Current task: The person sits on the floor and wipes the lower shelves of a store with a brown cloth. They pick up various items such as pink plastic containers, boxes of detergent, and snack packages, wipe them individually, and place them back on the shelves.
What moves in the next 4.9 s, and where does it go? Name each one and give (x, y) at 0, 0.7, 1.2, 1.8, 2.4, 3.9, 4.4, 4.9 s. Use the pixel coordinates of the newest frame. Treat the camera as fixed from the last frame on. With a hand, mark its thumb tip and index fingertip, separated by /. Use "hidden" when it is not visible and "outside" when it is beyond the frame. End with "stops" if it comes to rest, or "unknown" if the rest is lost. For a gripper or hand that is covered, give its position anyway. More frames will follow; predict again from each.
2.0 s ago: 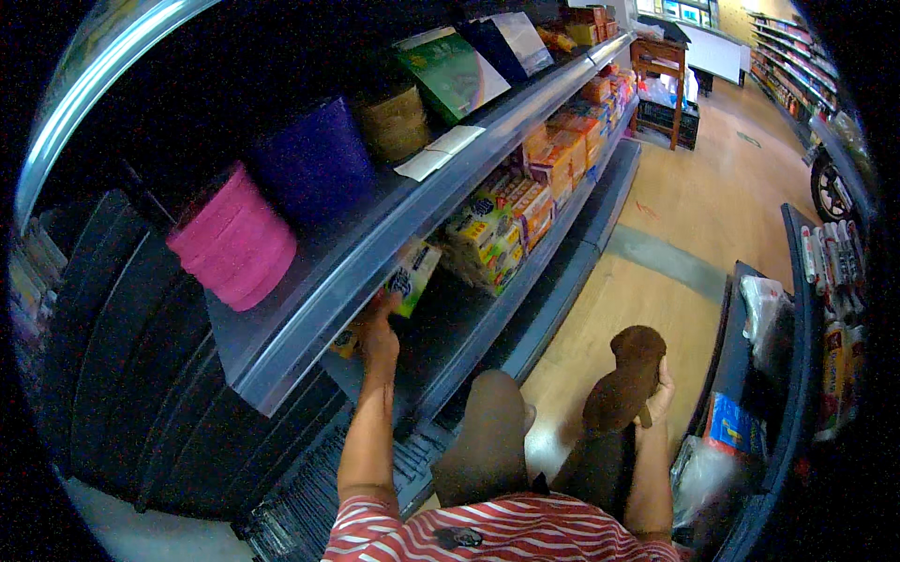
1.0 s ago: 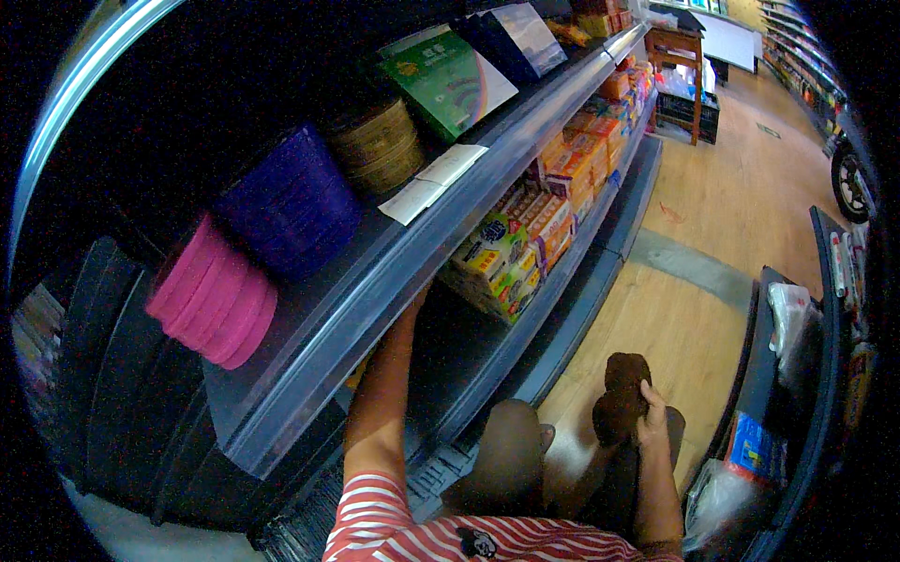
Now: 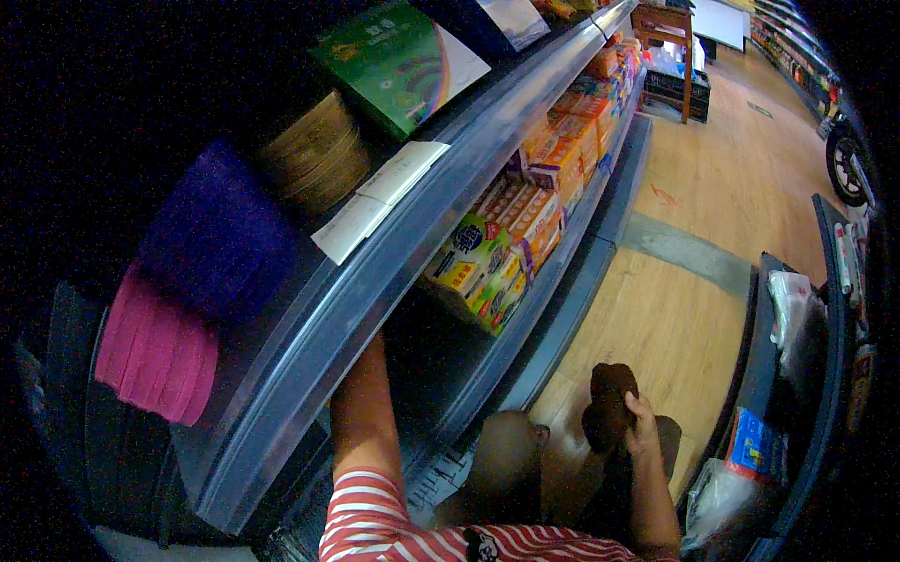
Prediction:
brown cloth: (609, 406) (605, 406) (605, 405) (613, 460) (639, 439) (601, 498) (655, 452) (559, 503)
green, white and yellow soap pack: hidden hidden (388, 341) (533, 450) (549, 476) (528, 495) (553, 490) (508, 490)
left hand: (388, 245)/(378, 231) (385, 239)/(375, 225) (383, 366)/(371, 355) (501, 482)/(517, 445) (529, 503)/(541, 475) (521, 528)/(512, 468) (530, 516)/(516, 478) (533, 507)/(507, 477)
right hand: (630, 392)/(614, 382) (622, 392)/(608, 385) (626, 388)/(608, 382) (610, 496)/(619, 443) (627, 450)/(639, 422) (590, 536)/(604, 496) (653, 455)/(660, 431) (544, 546)/(572, 515)

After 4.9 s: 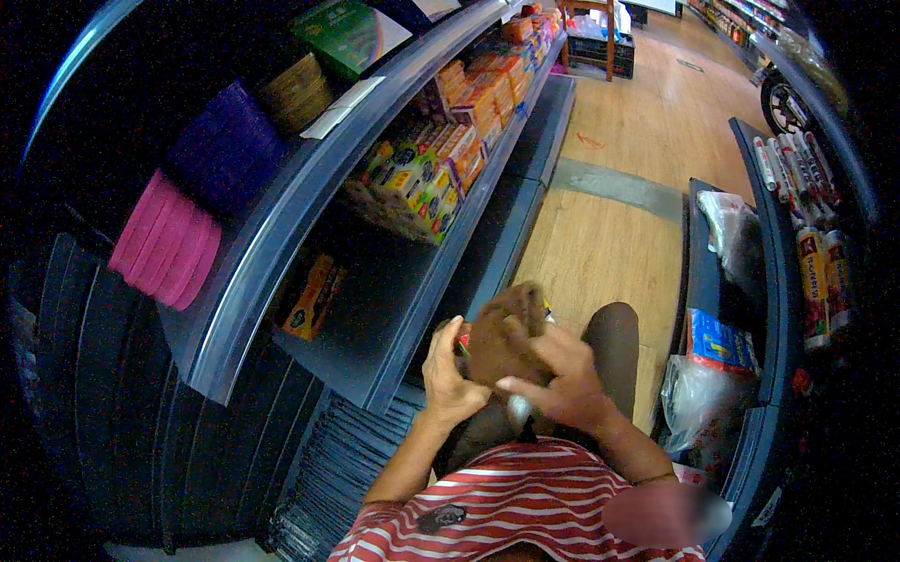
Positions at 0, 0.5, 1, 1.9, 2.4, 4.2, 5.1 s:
brown cloth: (506, 334) (602, 297) (518, 304) (508, 312) (517, 313) (519, 309) (599, 315)
green, white and yellow soap pack: (463, 341) (502, 340) (527, 367) (523, 360) (530, 364) (519, 363) (511, 361)
left hand: (492, 367)/(456, 318) (489, 370)/(441, 326) (510, 406)/(477, 318) (513, 396)/(461, 346) (514, 393)/(476, 333) (504, 390)/(491, 346) (503, 390)/(478, 348)
right hand: (507, 386)/(522, 347) (598, 296)/(603, 281) (553, 315)/(536, 316) (553, 323)/(535, 322) (560, 327)/(540, 326) (552, 318)/(533, 325) (636, 290)/(610, 282)

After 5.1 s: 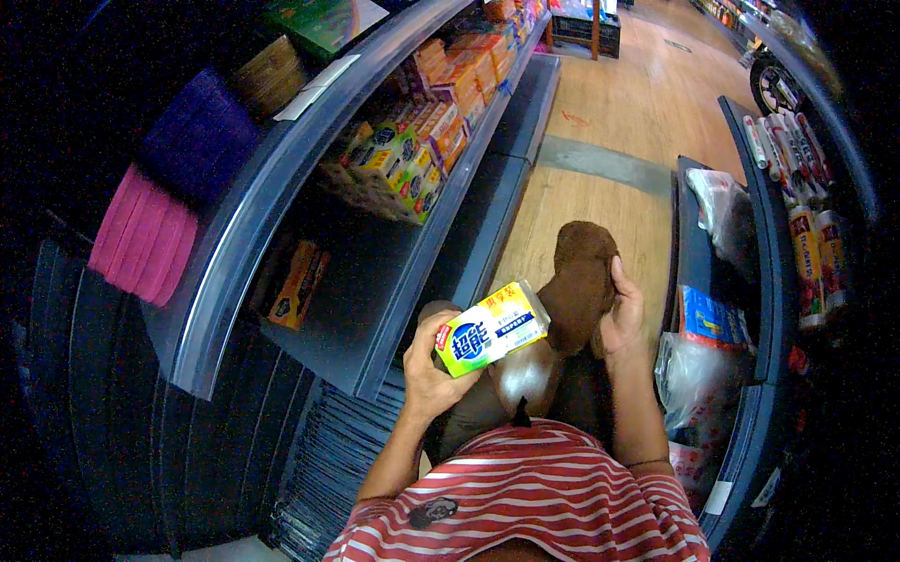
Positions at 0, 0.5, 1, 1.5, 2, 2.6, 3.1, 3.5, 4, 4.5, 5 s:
brown cloth: (581, 284) (575, 286) (566, 293) (570, 294) (567, 293) (565, 294) (559, 297) (555, 297) stops
left hand: (483, 359)/(455, 316) (483, 359)/(448, 314) (482, 359)/(448, 315) (482, 360)/(444, 318) (476, 353)/(441, 318) (477, 354)/(437, 316) unknown
right hand: (617, 257)/(591, 251) (609, 264)/(583, 256) (593, 273)/(566, 262) (597, 274)/(574, 265) (598, 273)/(572, 263) (595, 274)/(570, 262) (589, 276)/(563, 266) (583, 277)/(558, 266) stops

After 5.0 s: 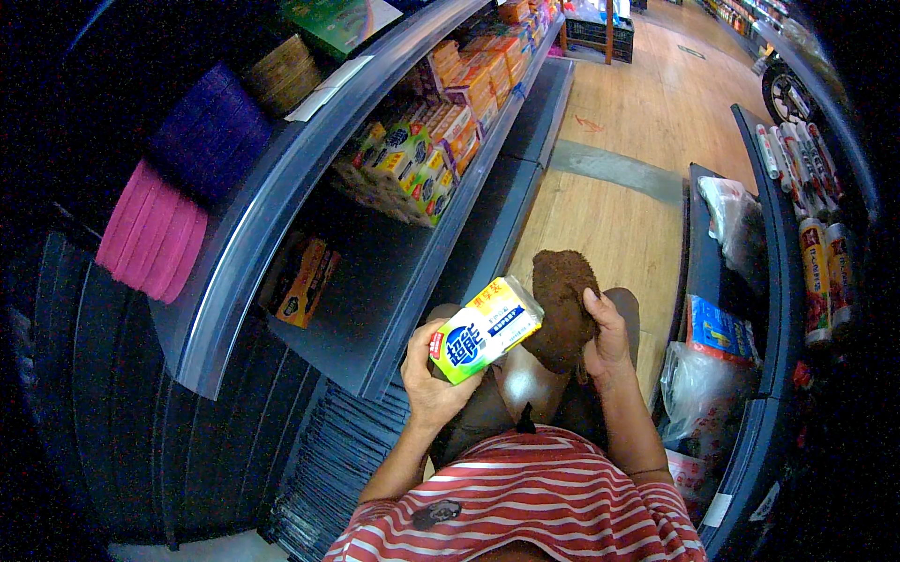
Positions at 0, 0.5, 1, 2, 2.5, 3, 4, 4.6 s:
brown cloth: (562, 308) (561, 305) (559, 302) (538, 290) (504, 326) (588, 307) (583, 302) (560, 254)
green, white and yellow soap pack: (485, 330) (483, 325) (471, 313) (475, 311) (453, 299) (364, 248) (381, 131) (376, 127)
left hand: (484, 363)/(444, 323) (480, 363)/(443, 322) (462, 338)/(474, 320) (456, 332)/(469, 312) (437, 330)/(447, 310) (366, 272)/(362, 264) (375, 156)/(343, 137) (473, 121)/(454, 96)
right hand: (590, 290)/(565, 276) (587, 288)/(562, 275) (583, 305)/(564, 280) (527, 326)/(544, 293) (508, 360)/(512, 322) (616, 278)/(602, 272) (609, 289)/(596, 278) (575, 238)/(562, 232)

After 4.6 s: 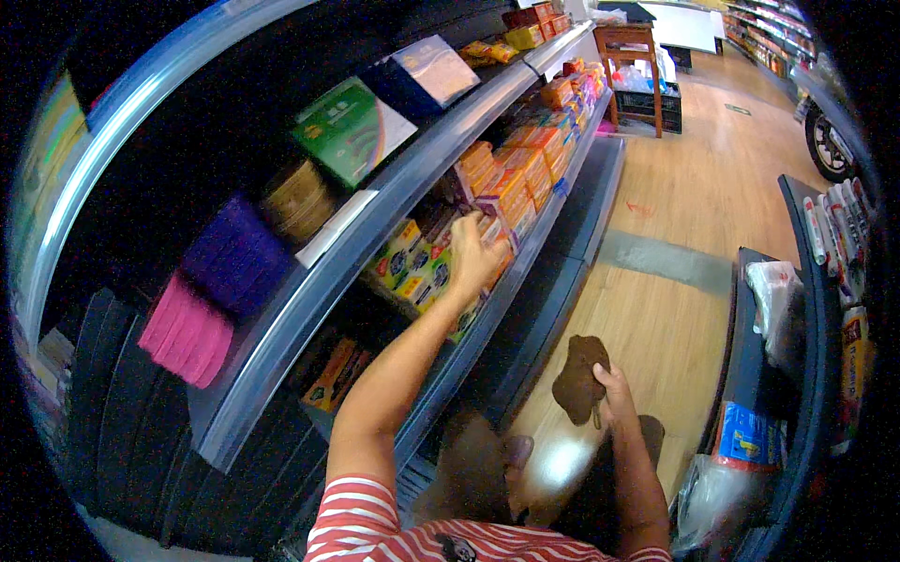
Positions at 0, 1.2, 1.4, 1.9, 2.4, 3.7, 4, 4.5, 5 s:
brown cloth: (581, 378) (589, 368) (592, 366) (589, 371) (617, 415) (573, 449) (555, 459) (541, 470) (540, 469)
orange and purple soap multipack: (475, 167) (459, 174) (469, 167) (525, 282) (521, 402) (490, 432) (483, 428) (471, 432) (462, 435)
left hand: (498, 241)/(479, 214) (449, 176)/(428, 172) (453, 171)/(445, 165) (500, 297)/(502, 275) (489, 418)/(510, 380) (468, 452)/(492, 403) (459, 452)/(478, 400) (445, 455)/(462, 404) (432, 457)/(451, 402)
right hand: (597, 363)/(587, 353) (600, 352)/(595, 346) (602, 348)/(596, 344) (604, 349)/(598, 345) (645, 419)/(643, 389) (593, 445)/(594, 418) (580, 448)/(575, 423) (568, 452)/(561, 427) (563, 452)/(555, 428)

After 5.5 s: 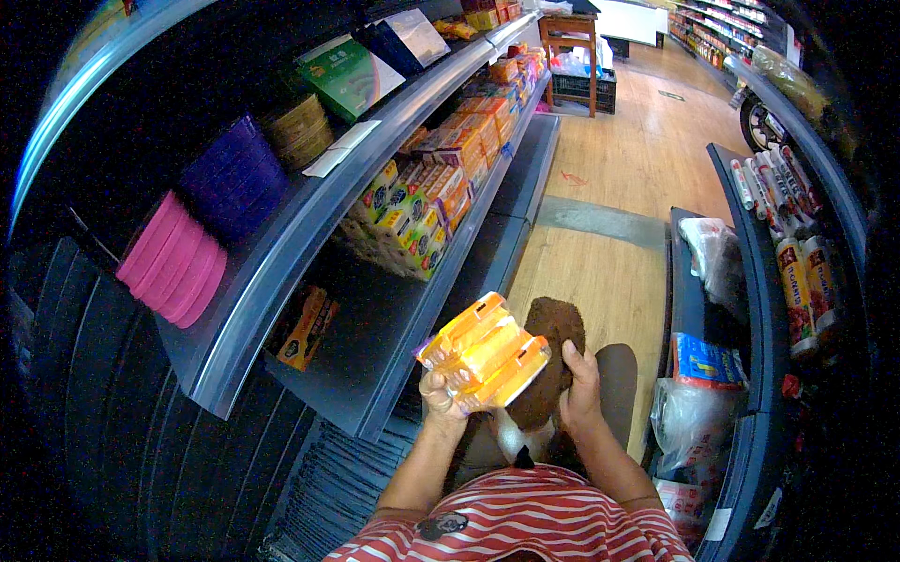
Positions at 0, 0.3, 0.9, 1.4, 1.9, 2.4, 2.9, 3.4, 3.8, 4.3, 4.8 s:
brown cloth: (550, 358) (544, 311) (609, 333) (566, 353) (569, 333) (618, 340) (535, 405) (551, 404) (569, 403) (576, 400) (579, 400)
orange and purple soap multipack: (484, 354) (514, 370) (502, 346) (492, 331) (493, 333) (501, 336) (518, 341) (546, 352) (553, 355) stops
left hand: (442, 380)/(463, 328) (470, 385)/(488, 341) (472, 364)/(480, 332) (486, 353)/(474, 319) (495, 365)/(458, 325) (491, 367)/(460, 329) (512, 388)/(466, 338) (536, 394)/(493, 334) (543, 402)/(506, 330) (553, 405)/(504, 321) (542, 414)/(502, 323)
right hand: (568, 342)/(551, 329) (560, 330)/(543, 322) (653, 311)/(631, 295) (567, 374)/(568, 342) (560, 353)/(578, 326) (663, 313)/(658, 294) (582, 331)/(563, 326) (591, 336)/(570, 328) (587, 333)/(558, 327) (574, 333)/(551, 329) (579, 329)/(555, 325)

